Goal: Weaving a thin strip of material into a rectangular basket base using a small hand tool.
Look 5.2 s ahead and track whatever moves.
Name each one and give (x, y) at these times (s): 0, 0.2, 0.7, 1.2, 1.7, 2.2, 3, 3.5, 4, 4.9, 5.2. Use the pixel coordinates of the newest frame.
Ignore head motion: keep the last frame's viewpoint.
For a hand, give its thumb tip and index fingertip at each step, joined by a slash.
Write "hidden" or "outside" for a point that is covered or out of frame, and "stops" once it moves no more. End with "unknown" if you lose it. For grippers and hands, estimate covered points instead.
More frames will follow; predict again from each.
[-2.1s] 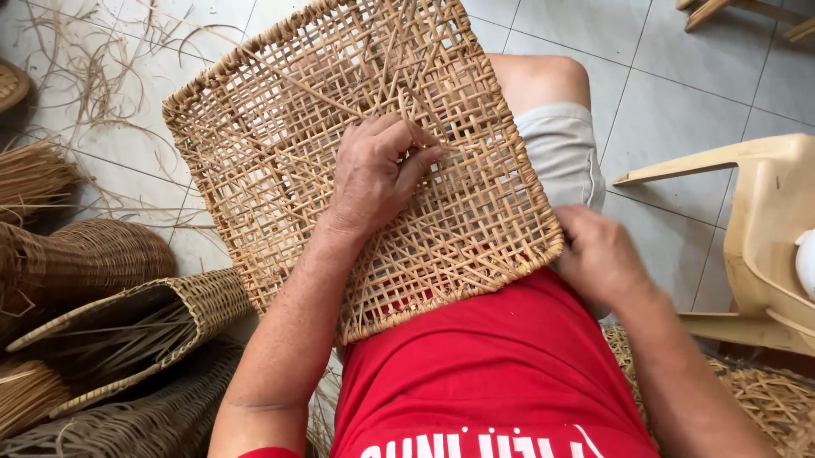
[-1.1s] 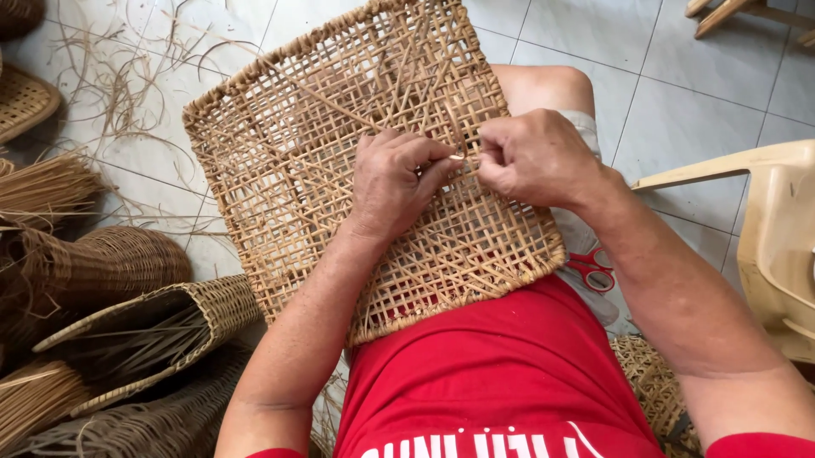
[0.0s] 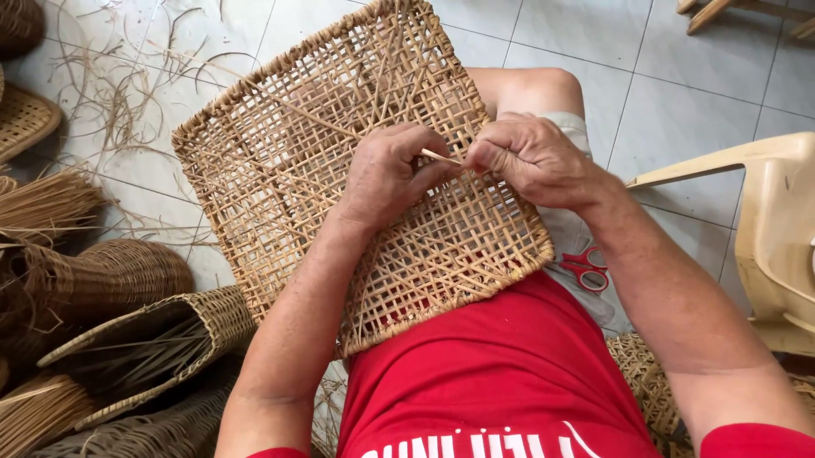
thin rattan strip: (446, 159) (457, 163) (439, 156) (441, 159) (488, 172) (559, 176) (469, 169) stops
left hand: (459, 168)/(450, 155) (464, 170)/(451, 155) (461, 162)/(449, 161) (457, 164)/(451, 156) (460, 173)/(451, 163) (457, 164)/(449, 166) (442, 174)/(443, 163) (397, 135)/(409, 121) (386, 122)/(389, 105) (387, 123)/(389, 106) (401, 135)/(406, 119)
right hand: (469, 146)/(470, 172) (492, 136)/(491, 173) (598, 137)/(588, 132) (465, 159)/(458, 167) (545, 142)/(544, 170) (720, 172)/(706, 197) (514, 173)/(487, 174) (531, 174)/(517, 204) (532, 172)/(518, 200) (534, 170)/(521, 199) (537, 166)/(519, 194)

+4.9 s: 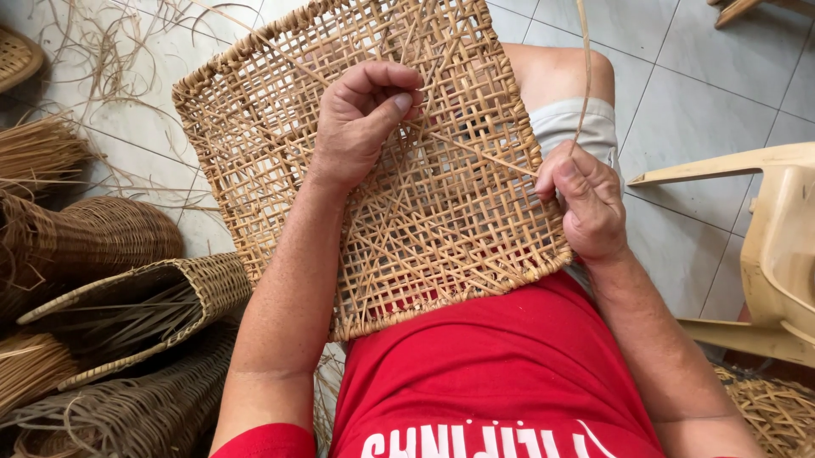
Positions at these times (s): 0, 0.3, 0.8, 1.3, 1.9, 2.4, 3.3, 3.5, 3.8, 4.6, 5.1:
left hand: (409, 98)/(413, 79) (423, 112)/(431, 95) (428, 114)/(440, 106) (429, 115)/(446, 110) (434, 115)/(452, 108) (405, 106)/(412, 101) (394, 98)/(398, 85) (408, 115)/(413, 104) (374, 87)/(371, 73) (453, 138)/(445, 131) (460, 149)/(459, 143)
right hand: (563, 163)/(543, 193) (568, 159)/(541, 188) (537, 105)/(514, 134) (551, 115)/(526, 143) (566, 156)/(538, 180) (567, 163)/(546, 191) (568, 163)/(545, 190) (569, 162)/(545, 189) (569, 162)/(545, 189) (557, 170)/(543, 201) (570, 135)/(535, 160)

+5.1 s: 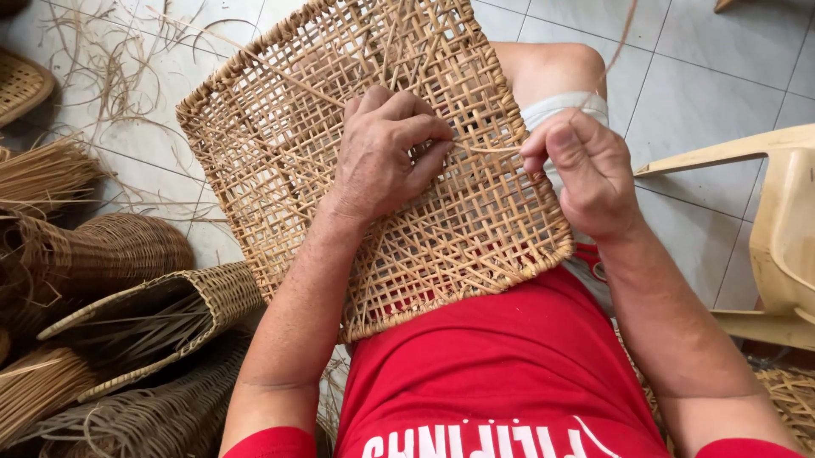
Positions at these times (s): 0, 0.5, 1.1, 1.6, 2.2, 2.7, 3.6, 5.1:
thin rattan strip: (492, 150) (476, 137) (480, 146) (490, 147) stops
left hand: (451, 148)/(449, 142) (452, 144)/(448, 137) (431, 130)/(437, 124) (447, 140)/(439, 133) (454, 139)/(445, 131) (455, 139)/(445, 134) stops
right hand: (558, 127)/(526, 154) (502, 90)/(486, 127) (543, 90)/(517, 126) (570, 117)/(540, 147) (565, 100)/(531, 131) (555, 132)/(553, 180) (527, 98)/(516, 152) (521, 143)/(508, 138)

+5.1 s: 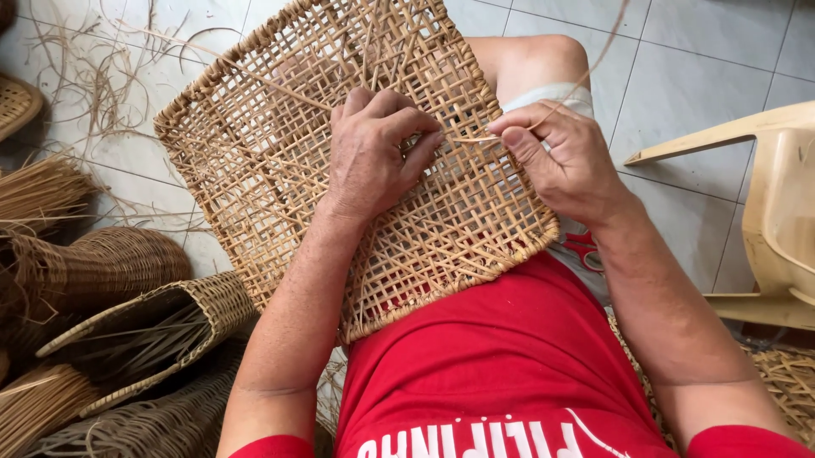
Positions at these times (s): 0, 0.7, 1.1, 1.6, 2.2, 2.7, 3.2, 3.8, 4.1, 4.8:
thin rattan strip: (476, 139) (470, 139) (512, 155) (508, 155) (517, 151) (517, 155) (489, 119) (466, 104) (469, 104) (499, 113)
left hand: (446, 136)/(435, 130) (446, 135)/(435, 128) (407, 117)/(418, 115) (380, 106)/(387, 92) (446, 137)/(435, 127) (447, 133)/(434, 133) (442, 139)/(434, 125) (446, 134)/(431, 131) stops
right hand: (504, 132)/(492, 129) (486, 135)/(488, 137) (512, 155)/(505, 152) (520, 153)/(511, 155) (519, 148)/(511, 152) (518, 153)/(512, 156) (481, 117)/(495, 126) (453, 120)/(470, 122) (455, 116)/(468, 121) (491, 114)/(501, 119)

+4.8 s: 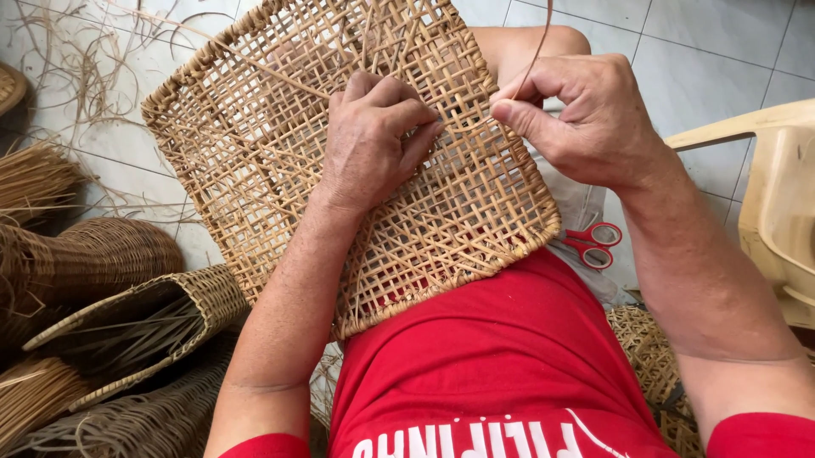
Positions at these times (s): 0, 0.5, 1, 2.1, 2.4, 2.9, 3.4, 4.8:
rectangular woven basket base: (350, 149) (350, 150) (351, 150) (350, 149) (350, 150) (351, 150) (350, 150) (372, 145)
thin rattan strip: (503, 104) (518, 123) (535, 136) (533, 119) (535, 123) (514, 112) (538, 143) (569, 98)
left hand: (445, 124)/(431, 122) (446, 124)/(434, 122) (446, 125)/(432, 122) (445, 125)/(431, 122) (445, 124)/(431, 122) (445, 124)/(434, 119) (445, 125)/(431, 122) (479, 123)/(535, 53)
right hand: (495, 105)/(505, 110) (530, 114)/(531, 121) (550, 131)/(547, 135) (550, 102)/(554, 110) (556, 108)/(557, 115) (516, 103)/(516, 103) (551, 144)/(548, 140) (695, 153)/(653, 125)

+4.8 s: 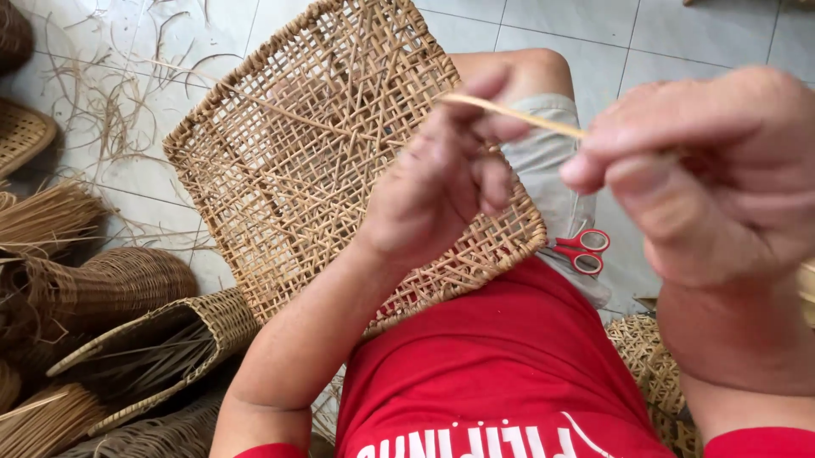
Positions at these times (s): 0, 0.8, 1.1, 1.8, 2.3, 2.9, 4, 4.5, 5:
rectangular woven basket base: (354, 163) (354, 163) (354, 163) (350, 167) (363, 164) (368, 164) (373, 164) stops
thin rattan strip: (522, 117) (435, 134) (426, 142) (438, 160) (428, 149) (427, 168) (414, 175) (393, 166) (417, 176)
left hand: (446, 144)/(497, 78) (420, 126)/(424, 96) (429, 143)/(431, 132) (455, 181)/(468, 175) (418, 147)/(413, 144) (452, 183)/(455, 179) (444, 191)/(447, 188) (427, 175)/(421, 180) (446, 186)/(438, 192)
right hand: (627, 160)/(595, 137) (480, 196)/(473, 181) (474, 136)/(460, 116) (438, 141)/(430, 141) (438, 140)/(432, 139) (439, 144)/(429, 142) (430, 147)/(426, 144) stops

